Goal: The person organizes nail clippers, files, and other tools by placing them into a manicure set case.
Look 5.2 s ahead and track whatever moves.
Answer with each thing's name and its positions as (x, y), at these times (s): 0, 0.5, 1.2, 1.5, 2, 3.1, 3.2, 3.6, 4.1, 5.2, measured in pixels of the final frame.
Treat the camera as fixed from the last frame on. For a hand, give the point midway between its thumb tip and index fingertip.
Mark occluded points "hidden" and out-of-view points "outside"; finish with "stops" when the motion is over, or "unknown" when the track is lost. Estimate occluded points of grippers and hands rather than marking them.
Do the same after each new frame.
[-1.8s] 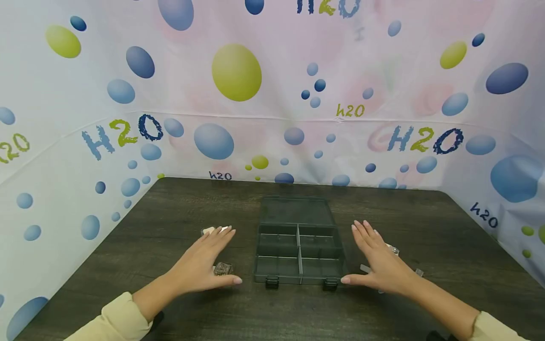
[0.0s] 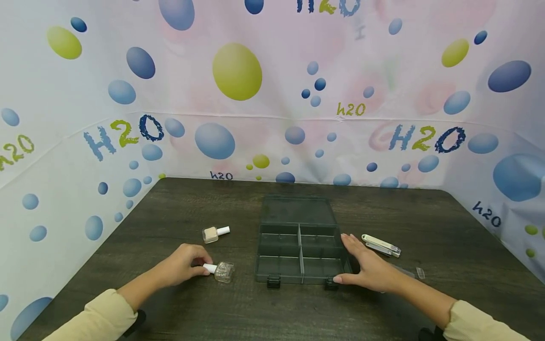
clear nail polish bottle with white cap: (221, 271) (221, 268) (230, 255) (244, 252) (263, 251) (284, 262) stops
left hand: (210, 272) (211, 269) (218, 258) (232, 253) (252, 252) (275, 263) (276, 263) (273, 266) (277, 255) (219, 228)

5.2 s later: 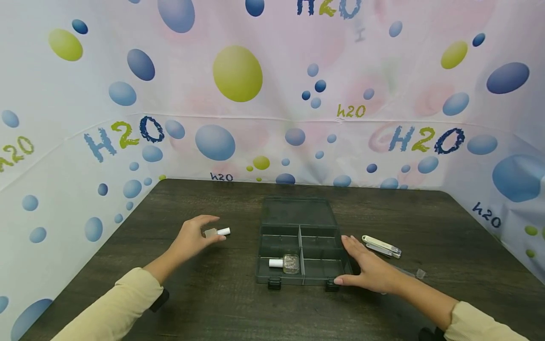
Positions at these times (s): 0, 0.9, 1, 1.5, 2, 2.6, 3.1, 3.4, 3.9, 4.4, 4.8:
beige nail polish bottle with white cap: (215, 233) (216, 234) (216, 234) (216, 234) (221, 232) (234, 231) (249, 239) (260, 247) (271, 259) (273, 264) (271, 264)
left hand: (220, 229) (209, 238) (209, 238) (209, 236) (213, 233) (225, 232) (240, 240) (251, 247) (265, 260) (270, 262) (269, 262)

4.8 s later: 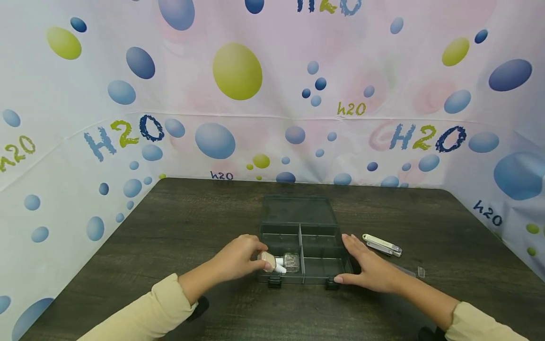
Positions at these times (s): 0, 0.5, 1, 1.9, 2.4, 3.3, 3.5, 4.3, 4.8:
left hand: (270, 261) (270, 264) (263, 265) (268, 247) unknown

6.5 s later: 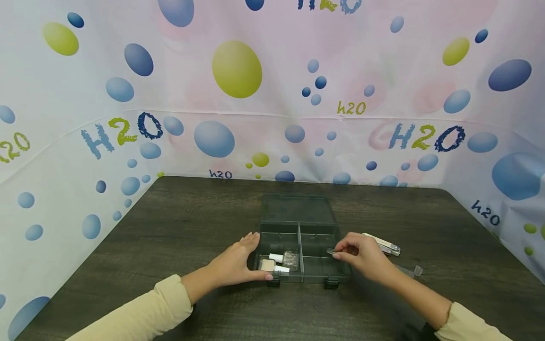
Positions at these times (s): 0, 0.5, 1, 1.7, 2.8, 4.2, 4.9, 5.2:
small clear artificial nail tip: (331, 252) (315, 266) stops
small clear artificial nail tip: (418, 271) (418, 271) (418, 271) (418, 271) (418, 271) (414, 268) (411, 263) (405, 259)
right hand: (335, 257) (317, 267) (315, 269) (347, 246) (410, 262) (420, 272) (417, 268) (410, 265)

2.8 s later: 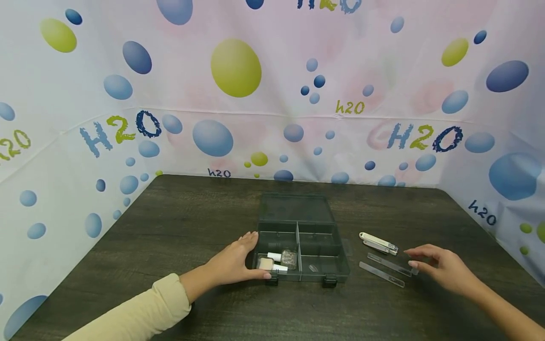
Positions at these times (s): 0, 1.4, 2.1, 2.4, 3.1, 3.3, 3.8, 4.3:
small clear artificial nail tip: (415, 271) (411, 267) (409, 263) (402, 259) (372, 251) (359, 248) (333, 249) (321, 258)
right hand: (408, 262) (417, 271) (414, 268) (407, 264) (376, 256) (363, 254) (337, 254) (323, 263)

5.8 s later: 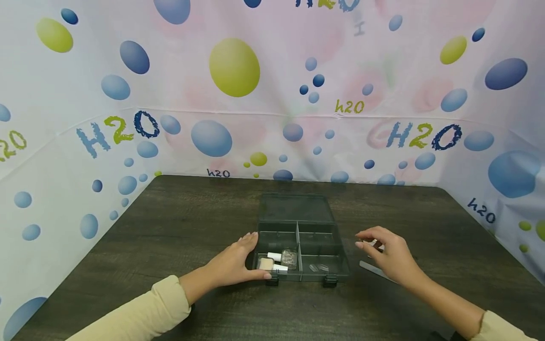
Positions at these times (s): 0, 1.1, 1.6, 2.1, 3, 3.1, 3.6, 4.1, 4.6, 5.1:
translucent glass nail file: (378, 272) (381, 272) (381, 272) (380, 270) (350, 235) (344, 232) (320, 231) (317, 239) stops
right hand: (356, 243) (392, 281) (396, 282) (394, 279) (363, 242) (356, 239) (332, 234) (325, 241) (326, 241) (329, 235)

